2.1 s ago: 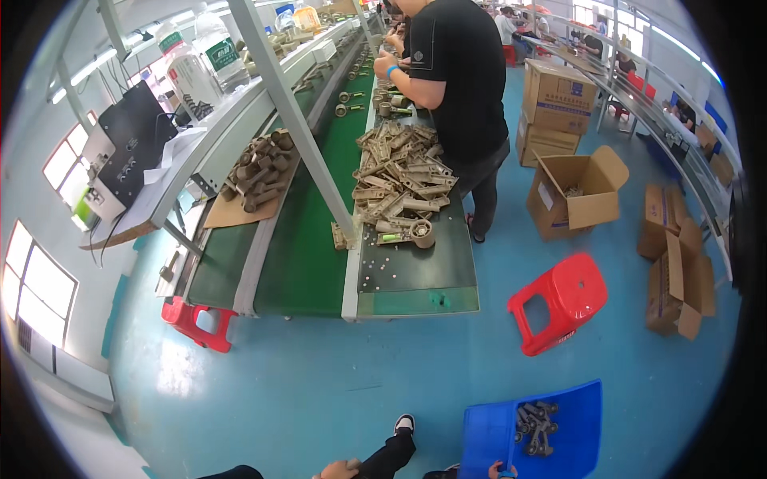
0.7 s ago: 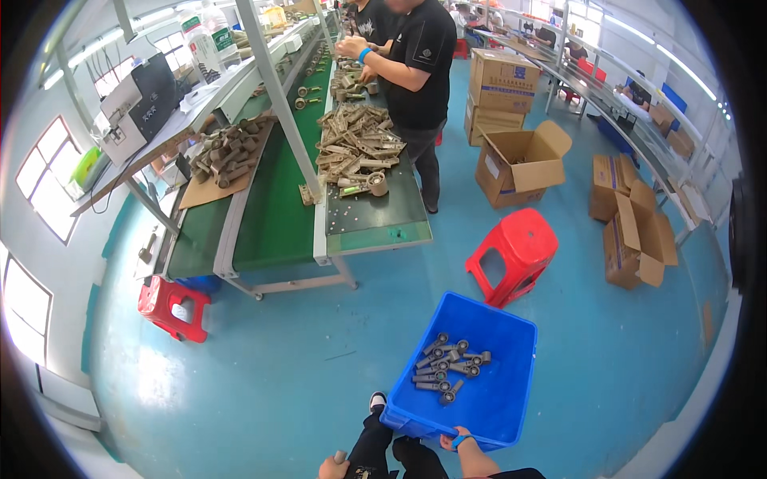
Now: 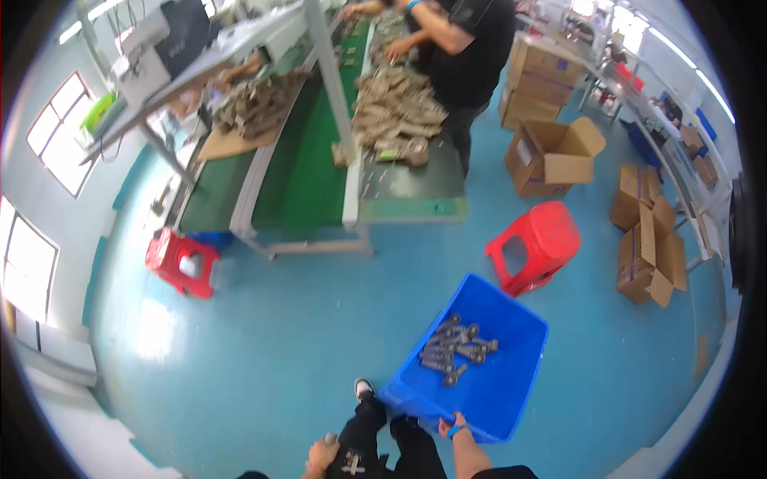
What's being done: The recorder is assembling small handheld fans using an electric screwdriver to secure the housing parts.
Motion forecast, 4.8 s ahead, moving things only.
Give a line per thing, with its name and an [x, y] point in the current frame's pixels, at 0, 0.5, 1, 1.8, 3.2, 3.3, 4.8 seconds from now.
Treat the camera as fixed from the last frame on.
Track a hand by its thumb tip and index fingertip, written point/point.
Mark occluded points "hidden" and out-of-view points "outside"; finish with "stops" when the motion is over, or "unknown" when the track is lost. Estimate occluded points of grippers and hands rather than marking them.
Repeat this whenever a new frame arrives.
blue plastic crate: [470, 357] [438, 368] [341, 362] [221, 313] [216, 327] [216, 332] [201, 319]
red plastic stool: [182, 262] [182, 262] [182, 262] [182, 262] [169, 268] [170, 270] [170, 276]
beige handheld fan: [328, 442] [266, 456] [224, 441] [130, 305] [148, 241] [148, 243] [168, 259]
left hand: [333, 443]/[327, 442] [274, 454]/[269, 456] [229, 438]/[232, 445] [133, 303]/[133, 307] [158, 247]/[158, 242] [158, 249]/[158, 244] [176, 263]/[180, 270]
right hand: [453, 411]/[445, 415] [446, 401]/[437, 403] [349, 398]/[342, 397] [222, 353]/[220, 351] [200, 380]/[200, 383] [201, 385]/[201, 389] [221, 327]/[226, 341]

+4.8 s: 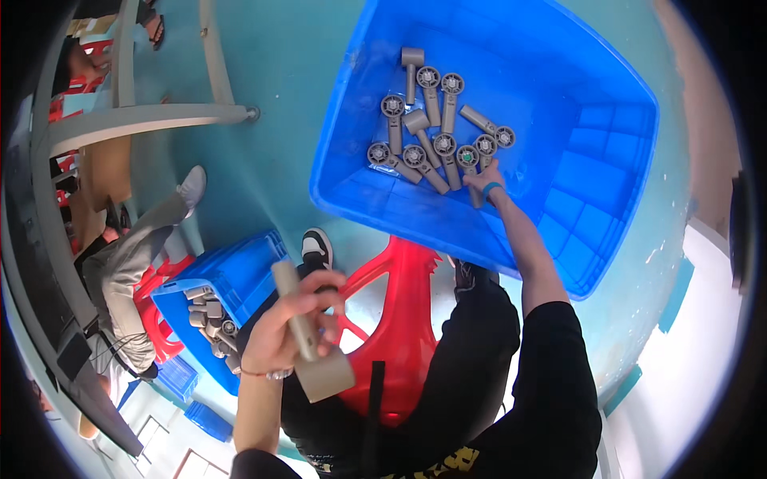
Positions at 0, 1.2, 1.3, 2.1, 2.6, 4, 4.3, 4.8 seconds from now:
beige handheld fan: [309, 341] [296, 431] [286, 436] [272, 429] [263, 431] [272, 435] [271, 431] [285, 422]
bunch of beige fans: [476, 165] [203, 324] [211, 321] hidden hidden hidden hidden hidden
bunch of beige fans: [434, 150] [434, 150] [434, 150] [434, 150] [434, 150] [406, 149] [413, 153] [399, 167]
left hand: [308, 296]/[341, 279] [276, 417]/[288, 402] [265, 420]/[276, 407] [246, 415]/[253, 396] [239, 423]/[258, 402] [249, 422]/[270, 406] [249, 420]/[271, 405] [265, 404]/[279, 390]
right hand: [464, 177]/[486, 161] [211, 334]/[219, 315] [214, 329]/[224, 317] [426, 153]/[430, 134] [475, 141]/[480, 130] [419, 167]/[427, 143] [421, 173]/[425, 161] [439, 179]/[420, 148]

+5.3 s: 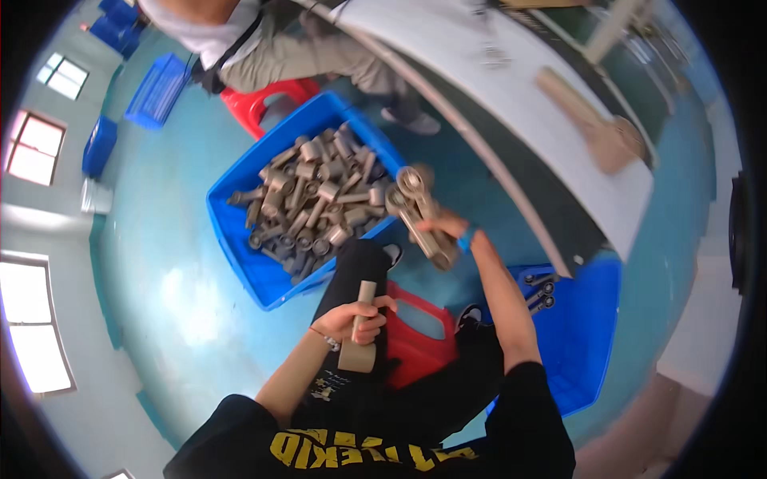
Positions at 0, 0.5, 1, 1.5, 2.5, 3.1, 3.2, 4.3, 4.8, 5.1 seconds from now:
beige handheld fan: [361, 329] [334, 329] [357, 326] [381, 323] [394, 321] [391, 321] [392, 319] [392, 319] [389, 323] [359, 331]
bunch of beige fans: [422, 216] [339, 195] hidden hidden hidden hidden hidden hidden hidden hidden
bunch of beige fans: [542, 291] [542, 291] [542, 291] [542, 291] [544, 299] [542, 301] [543, 300] [539, 305] [570, 323] [495, 243]
left hand: [374, 309]/[392, 310] [345, 310]/[369, 316] [355, 294]/[376, 292] [386, 297]/[389, 296] [397, 298]/[401, 295] [394, 297]/[396, 295] [395, 297]/[397, 295] [396, 295]/[397, 296] [396, 299]/[400, 296] [365, 305]/[376, 300]
right hand: [419, 228]/[410, 224] [329, 202]/[344, 191] [532, 274]/[527, 267] [492, 279]/[497, 287] [519, 301]/[530, 304] [520, 307]/[532, 311] [522, 305]/[532, 309] [514, 310]/[521, 316] [535, 332]/[538, 326] [484, 276]/[484, 264]

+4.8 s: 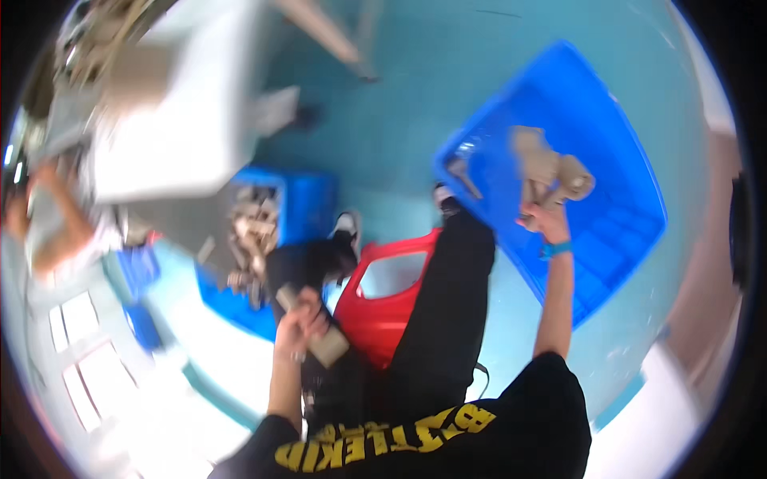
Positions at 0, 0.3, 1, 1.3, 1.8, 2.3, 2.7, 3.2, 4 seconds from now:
beige handheld fan: [314, 329] [368, 302] [366, 351] [297, 340] [272, 362] [373, 292] [433, 238] [446, 236] [416, 225]
bunch of beige fans: [549, 174] [275, 237] [242, 209] hidden hidden hidden hidden hidden hidden
beige handheld fan: [463, 174] [463, 174] [463, 174] [463, 174] [457, 185] [490, 149] [249, 212] [271, 233] [271, 233]
left hand: [304, 307]/[310, 299] [289, 326]/[295, 316] [273, 334]/[275, 322] [263, 321]/[268, 308] [258, 306]/[282, 297] [278, 294]/[314, 292] [265, 301]/[296, 300] [236, 321]/[267, 311] [272, 216]/[303, 215]
right hand: [521, 204]/[525, 191] [368, 222]/[368, 203] [271, 246]/[272, 222] [353, 209]/[354, 207] [462, 191]/[470, 190] [493, 184]/[493, 185] [258, 229]/[272, 222] [287, 205]/[289, 197] [321, 261]/[325, 251]

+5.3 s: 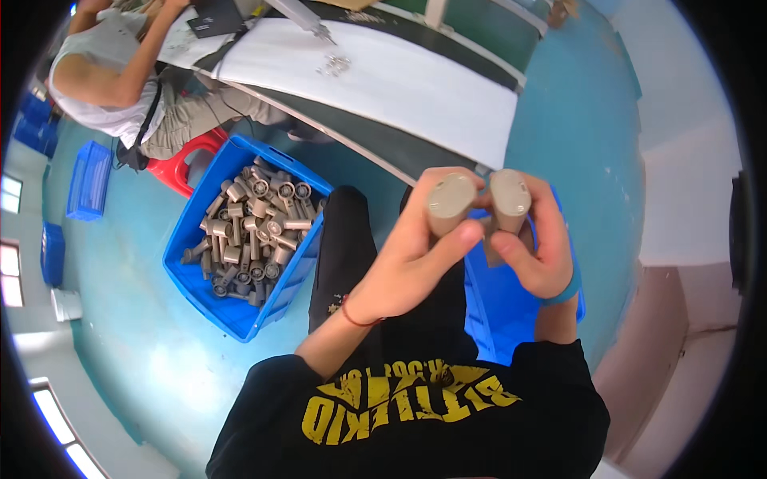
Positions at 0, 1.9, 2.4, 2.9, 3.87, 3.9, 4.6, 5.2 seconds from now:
beige handheld fan: [449, 206] [434, 252] hidden hidden hidden hidden hidden hidden
beige handheld fan: [508, 206] [446, 246] hidden hidden hidden hidden hidden hidden
beige handheld fan: [286, 225] [286, 225] [286, 225] [294, 232] [286, 140] [287, 137] [325, 91] [315, 52]
gray electric screwdriver: [297, 14] hidden hidden outside outside outside outside outside
left hand: [470, 228]/[470, 196] [415, 203]/[409, 198] [315, 227]/[313, 225] [309, 231]/[306, 223] [325, 144]/[312, 141] [326, 140]/[314, 136] [342, 45]/[352, 53] [360, 44]/[360, 54]
right hand: [490, 240]/[495, 178] [451, 248]/[453, 255] [551, 103]/[541, 95] [301, 3]/outside outside outside outside outside

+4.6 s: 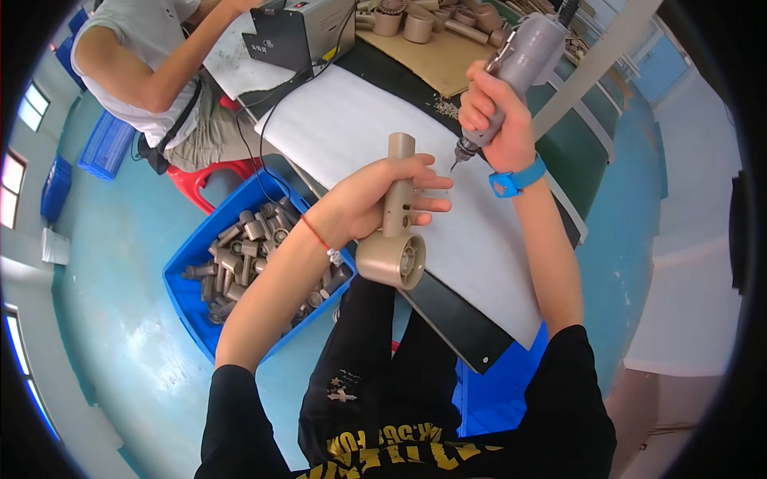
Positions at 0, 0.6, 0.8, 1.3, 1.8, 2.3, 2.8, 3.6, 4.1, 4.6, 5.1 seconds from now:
beige handheld fan: [395, 222] [407, 208] [411, 222] [390, 277] [346, 318] [449, 257] [459, 264] [466, 261] [319, 273] [380, 232] [394, 249]
gray electric screwdriver: [509, 78] [590, 89] [617, 117] [626, 232] [561, 186] [613, 166] [605, 205] [624, 209] [488, 116] [554, 120] [594, 185]
left hand: [432, 173]/[431, 163] [462, 207]/[454, 208] [466, 234]/[456, 230] [448, 314]/[410, 238] [365, 240]/[393, 237] [476, 255]/[471, 250] [491, 275]/[479, 265] [492, 267]/[489, 262] [344, 266]/[345, 274] [432, 231]/[425, 216] [447, 262]/[445, 248]
right hand: [482, 73]/[472, 74] [576, 62]/[556, 58] [614, 84]/[592, 79] [726, 183]/[712, 183] [676, 114]/[656, 111] [699, 124]/[690, 125] [697, 139]/[686, 149] [693, 147]/[663, 182] [449, 118]/[440, 117] [541, 94]/[511, 89] [668, 143]/[641, 155]

